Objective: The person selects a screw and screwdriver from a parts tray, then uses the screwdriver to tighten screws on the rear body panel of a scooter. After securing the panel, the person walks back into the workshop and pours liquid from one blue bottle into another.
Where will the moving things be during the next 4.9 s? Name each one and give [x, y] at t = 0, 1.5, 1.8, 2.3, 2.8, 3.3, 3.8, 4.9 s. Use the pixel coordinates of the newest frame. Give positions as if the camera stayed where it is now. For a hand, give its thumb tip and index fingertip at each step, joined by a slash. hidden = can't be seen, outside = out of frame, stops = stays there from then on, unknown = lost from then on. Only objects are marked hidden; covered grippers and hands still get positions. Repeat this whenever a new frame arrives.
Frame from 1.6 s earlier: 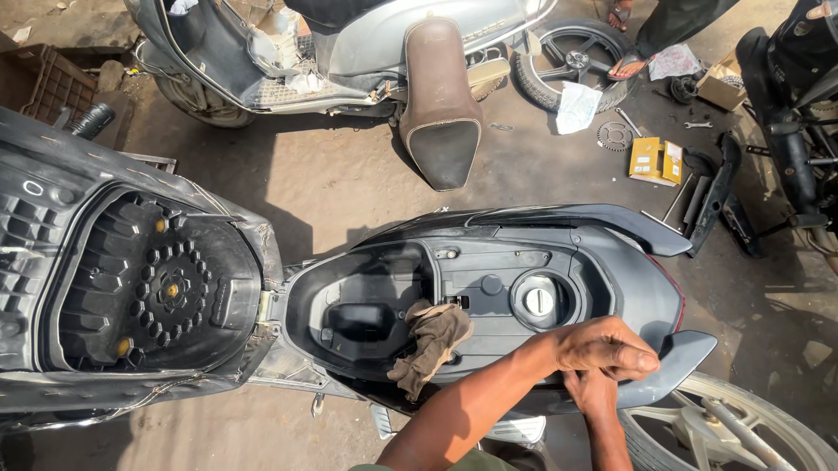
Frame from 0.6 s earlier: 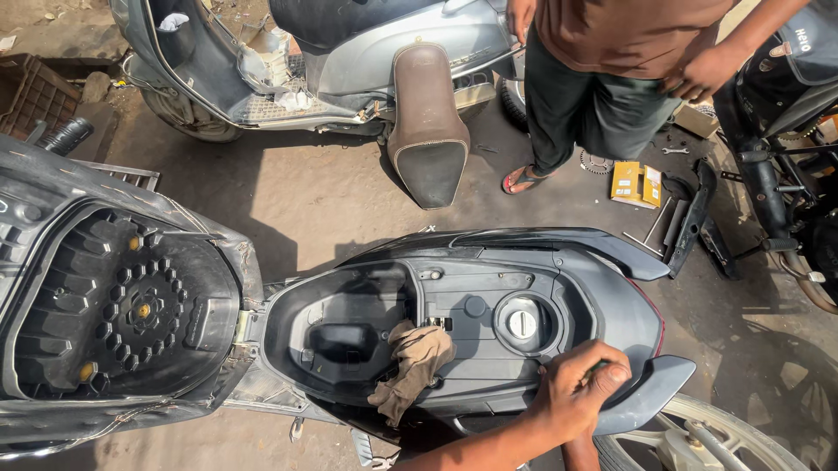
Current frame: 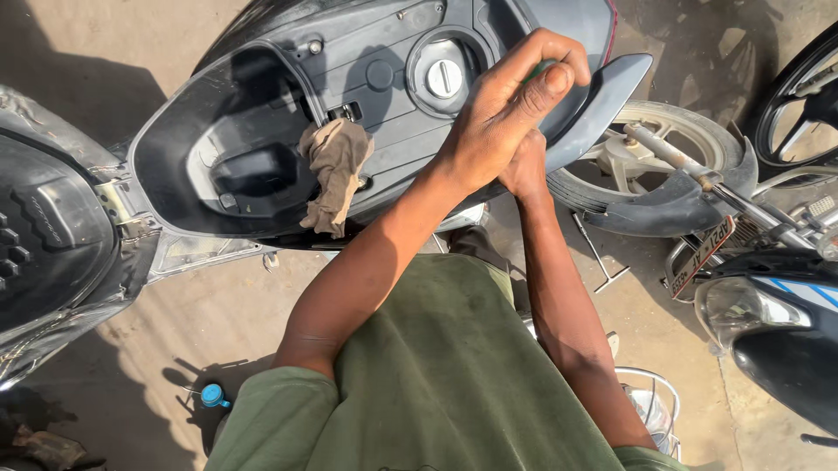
green-handled screwdriver: hidden hidden hidden hidden hidden hidden [539, 94] [591, 146]
left hand: [557, 82]/[570, 85] [590, 71]/[607, 82] [576, 72]/[568, 99] [558, 79]/[530, 111] [579, 38]/[568, 62] [599, 55]/[572, 90] [568, 84]/[570, 89] [434, 114]/[425, 85]
right hand: [483, 141]/[491, 122] [488, 129]/[505, 110] [487, 135]/[500, 117] [485, 113]/[489, 101] [478, 122]/[497, 106] [477, 133]/[488, 112] [478, 123]/[493, 111] [546, 129]/[537, 122]

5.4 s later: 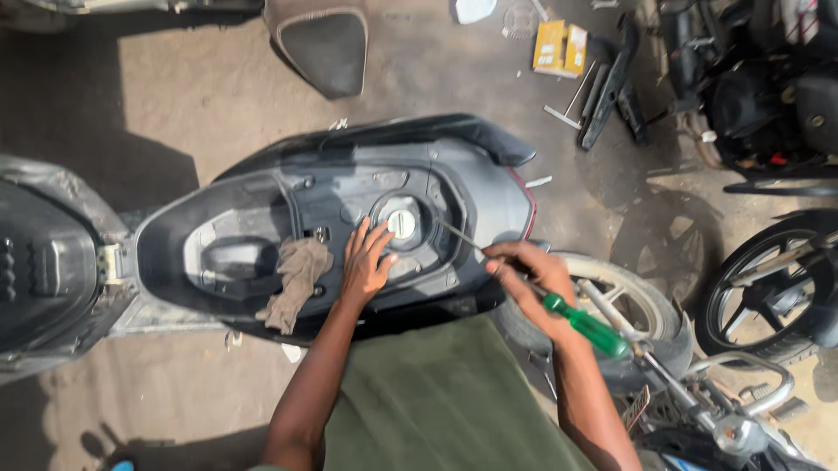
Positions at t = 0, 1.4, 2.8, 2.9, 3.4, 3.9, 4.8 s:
green-handled screwdriver: [534, 285] [532, 315] [516, 333] [512, 337] [535, 293] [527, 159] [428, 125]
left hand: [394, 257]/[390, 234] [409, 181]/[407, 177] stops
right hand: [490, 267]/[489, 253] [499, 293]/[510, 270] [487, 306]/[503, 282] [485, 311]/[500, 285] [524, 298]/[529, 281] [529, 159]/[623, 101] [438, 128]/[453, 82]

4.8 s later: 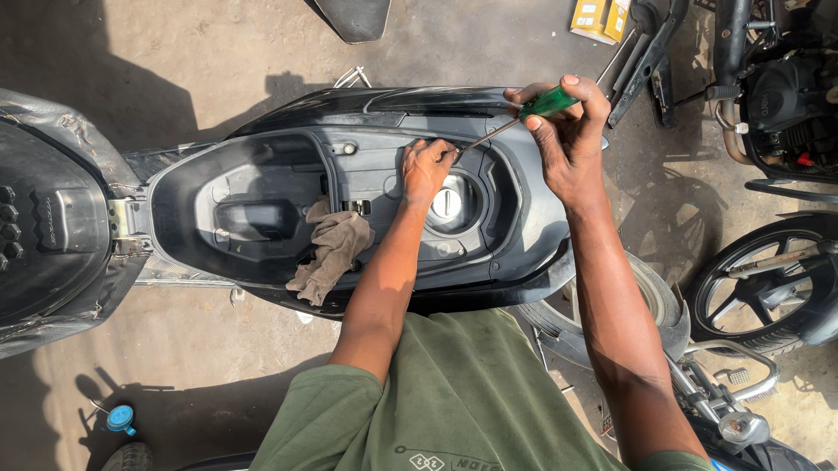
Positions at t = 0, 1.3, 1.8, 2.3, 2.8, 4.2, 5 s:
green-handled screwdriver: [519, 119] [504, 125] [542, 109] [498, 113] [498, 135] [508, 115] [508, 108]
right hand: [526, 122]/[563, 78] [507, 130]/[532, 90] [552, 104]/[601, 62] [503, 94]/[528, 62] [512, 138]/[522, 94] [500, 87]/[530, 61] [506, 83]/[533, 46]

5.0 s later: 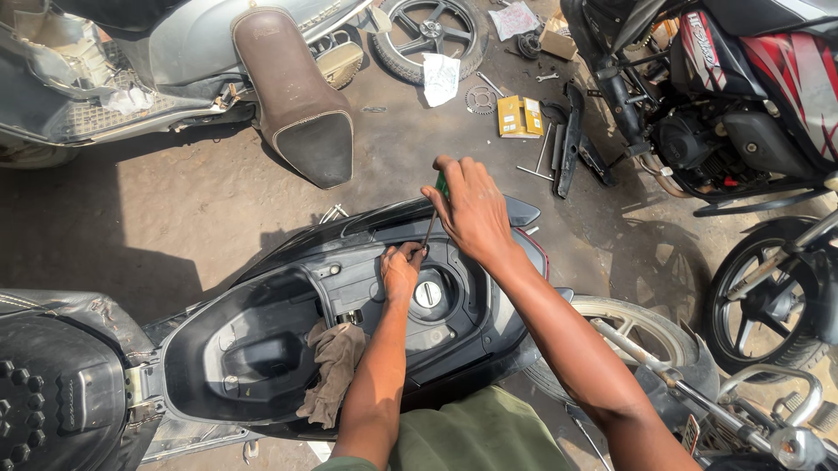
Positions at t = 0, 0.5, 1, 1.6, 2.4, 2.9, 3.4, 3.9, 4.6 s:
green-handled screwdriver: [436, 207] [429, 209] [434, 204] [445, 207] [433, 203] [416, 220] [421, 213] [419, 213] [413, 218]
left hand: [428, 246]/[422, 246] [426, 245]/[422, 246] [425, 247]/[421, 247] [399, 222]/[405, 217] [420, 159]/[433, 164] [394, 189]/[413, 202] [403, 168]/[423, 192] [402, 185]/[419, 190] [381, 169]/[389, 197]
right hand: [430, 190]/[438, 163] [430, 204]/[424, 172] [425, 190]/[434, 163] [432, 190]/[453, 173] [504, 276]/[531, 249] [505, 272]/[522, 262] [510, 281]/[518, 274] [506, 279]/[514, 276] [500, 277]/[508, 279]

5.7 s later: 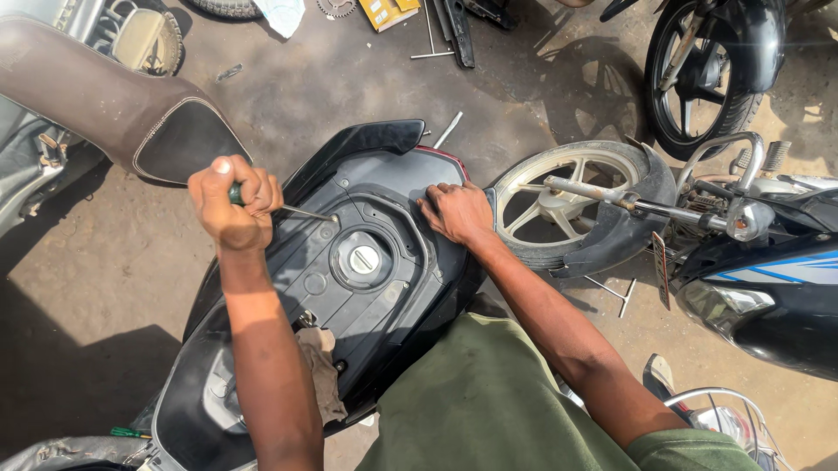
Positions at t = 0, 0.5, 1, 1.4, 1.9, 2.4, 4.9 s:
green-handled screwdriver: [278, 205] [263, 205] [277, 219] [286, 222] [281, 219] [282, 219] hidden
left hand: [209, 159]/[238, 199] [181, 185]/[217, 178] [225, 195]/[254, 195] [240, 202]/[269, 207] [241, 185]/[260, 206] [241, 200]/[274, 197] [370, 180]/[366, 194]

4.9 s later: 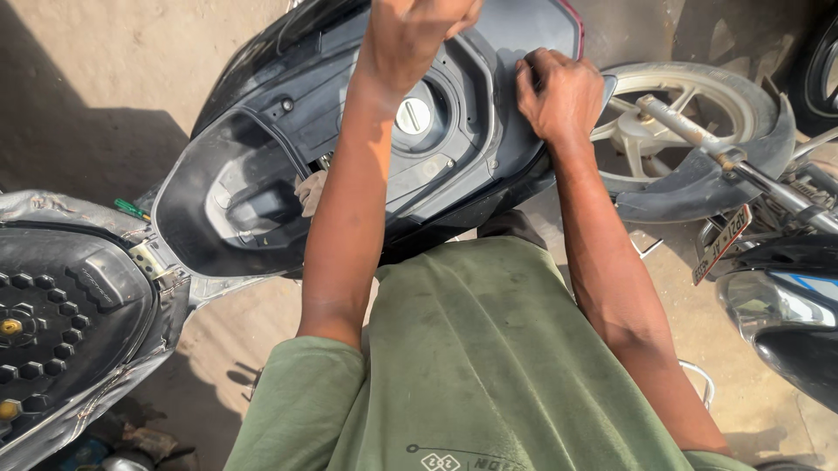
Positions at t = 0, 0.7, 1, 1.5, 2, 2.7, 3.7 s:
green-handled screwdriver: hidden [366, 216] [355, 194] [452, 75] [558, 85] [491, 100] [451, 105]
brown cloth rag: [312, 192] [312, 192] [312, 192] [312, 192] [312, 192] [340, 192] [369, 145]
left hand: outside/[453, 17] [260, 218]/[300, 210] [347, 191]/[359, 170] [403, 198]/[395, 188] [460, 177]/[463, 157] [345, 177]/[321, 154] [442, 153]/[408, 122]
right hand: [522, 66]/[532, 66] [442, 224]/[450, 215] [441, 231]/[426, 210] [495, 183]/[489, 160] [552, 193]/[552, 172] [517, 188]/[516, 171] [467, 171]/[468, 155]

